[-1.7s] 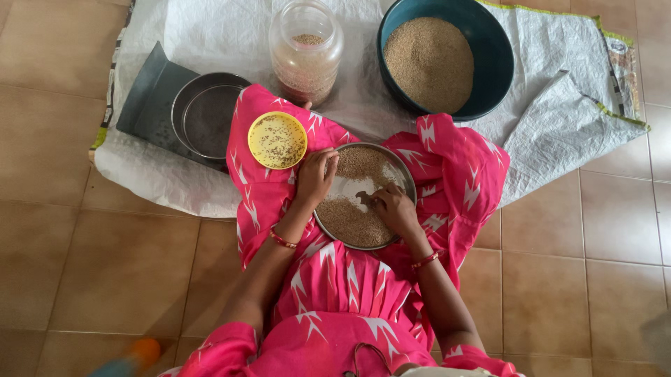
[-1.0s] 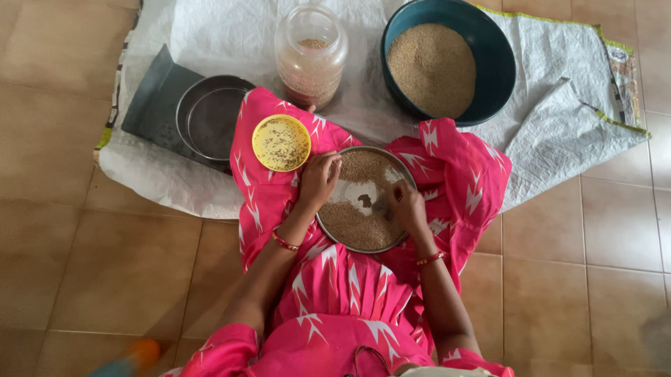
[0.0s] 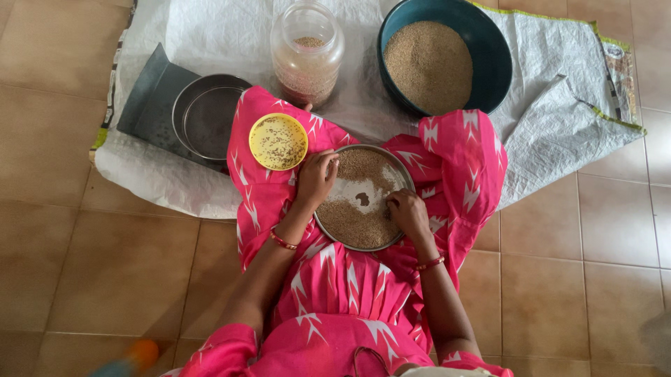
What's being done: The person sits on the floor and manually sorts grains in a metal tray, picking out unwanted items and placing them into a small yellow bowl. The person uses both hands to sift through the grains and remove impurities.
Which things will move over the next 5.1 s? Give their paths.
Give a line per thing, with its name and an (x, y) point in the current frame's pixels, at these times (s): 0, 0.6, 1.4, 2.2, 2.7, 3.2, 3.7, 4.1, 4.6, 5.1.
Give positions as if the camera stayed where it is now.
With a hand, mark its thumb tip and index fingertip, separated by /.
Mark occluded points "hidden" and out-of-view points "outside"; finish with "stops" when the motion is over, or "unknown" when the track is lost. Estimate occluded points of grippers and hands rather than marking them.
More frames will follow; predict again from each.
right hand: (392, 202)/(390, 198) (392, 203)/(390, 197) (393, 202)/(386, 194) (327, 155)/(324, 154) (292, 130)/(287, 127) (394, 158)/(388, 159) (402, 207)/(391, 198) (399, 205)/(393, 201) (392, 203)/(394, 199) (390, 206)/(394, 200)

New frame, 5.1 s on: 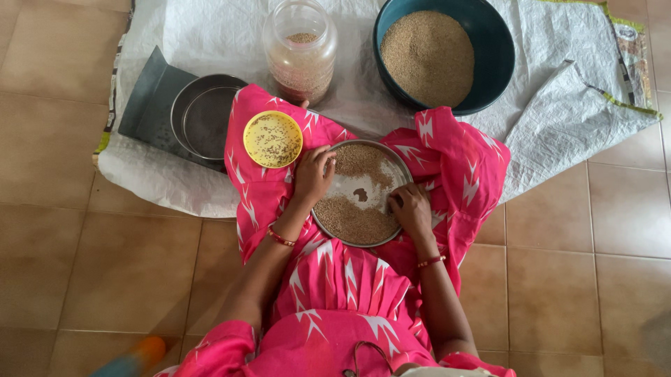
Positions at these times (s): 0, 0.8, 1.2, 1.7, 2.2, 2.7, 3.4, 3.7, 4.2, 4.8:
right hand: (391, 200)/(395, 195) (393, 198)/(397, 194) (390, 204)/(393, 200) (391, 201)/(393, 200) (386, 189)/(386, 187) (310, 129)/(305, 122) (403, 200)/(396, 189) (399, 199)/(390, 190) (398, 188)/(390, 177) (393, 183)/(383, 174)

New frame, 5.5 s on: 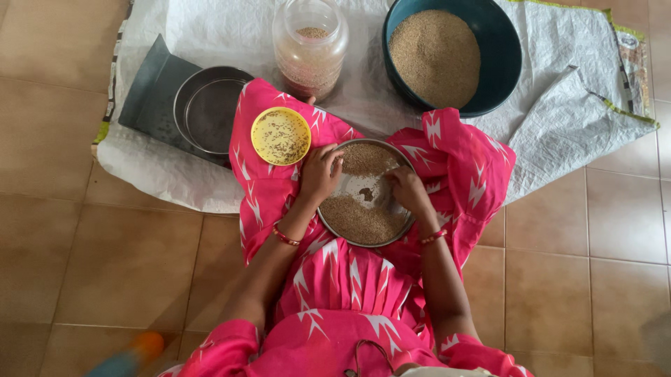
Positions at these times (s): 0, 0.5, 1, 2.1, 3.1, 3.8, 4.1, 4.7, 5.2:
right hand: (393, 180)/(388, 171) (404, 184)/(399, 179) (409, 192)/(407, 185) (401, 191)/(405, 190) (395, 185)/(390, 181) (387, 188)/(384, 183) (384, 186)/(382, 182) (386, 179)/(383, 179) (386, 185)/(388, 184)

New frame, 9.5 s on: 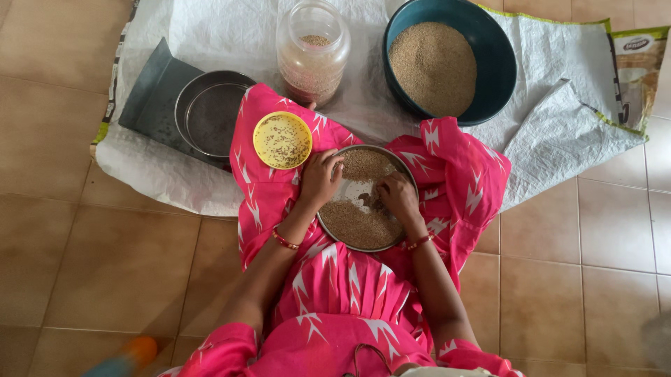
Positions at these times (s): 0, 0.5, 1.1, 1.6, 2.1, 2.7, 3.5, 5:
right hand: (381, 188)/(381, 183) (378, 174)/(381, 173) (307, 128)/(297, 120) (385, 115)/(377, 115) (399, 195)/(387, 185) (385, 207)/(378, 204) (386, 203)/(384, 200) (388, 202)/(388, 198)

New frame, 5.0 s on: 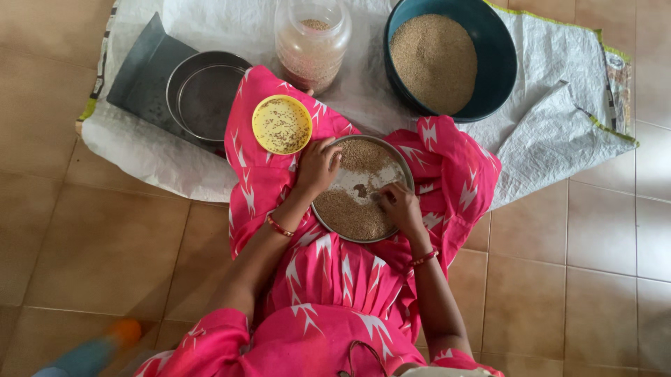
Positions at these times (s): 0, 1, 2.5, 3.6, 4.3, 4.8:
right hand: (382, 196)/(382, 192) (372, 196)/(372, 194) (312, 113)/(309, 113) (377, 198)/(366, 185) (389, 205)/(381, 196) (376, 207)/(369, 204)

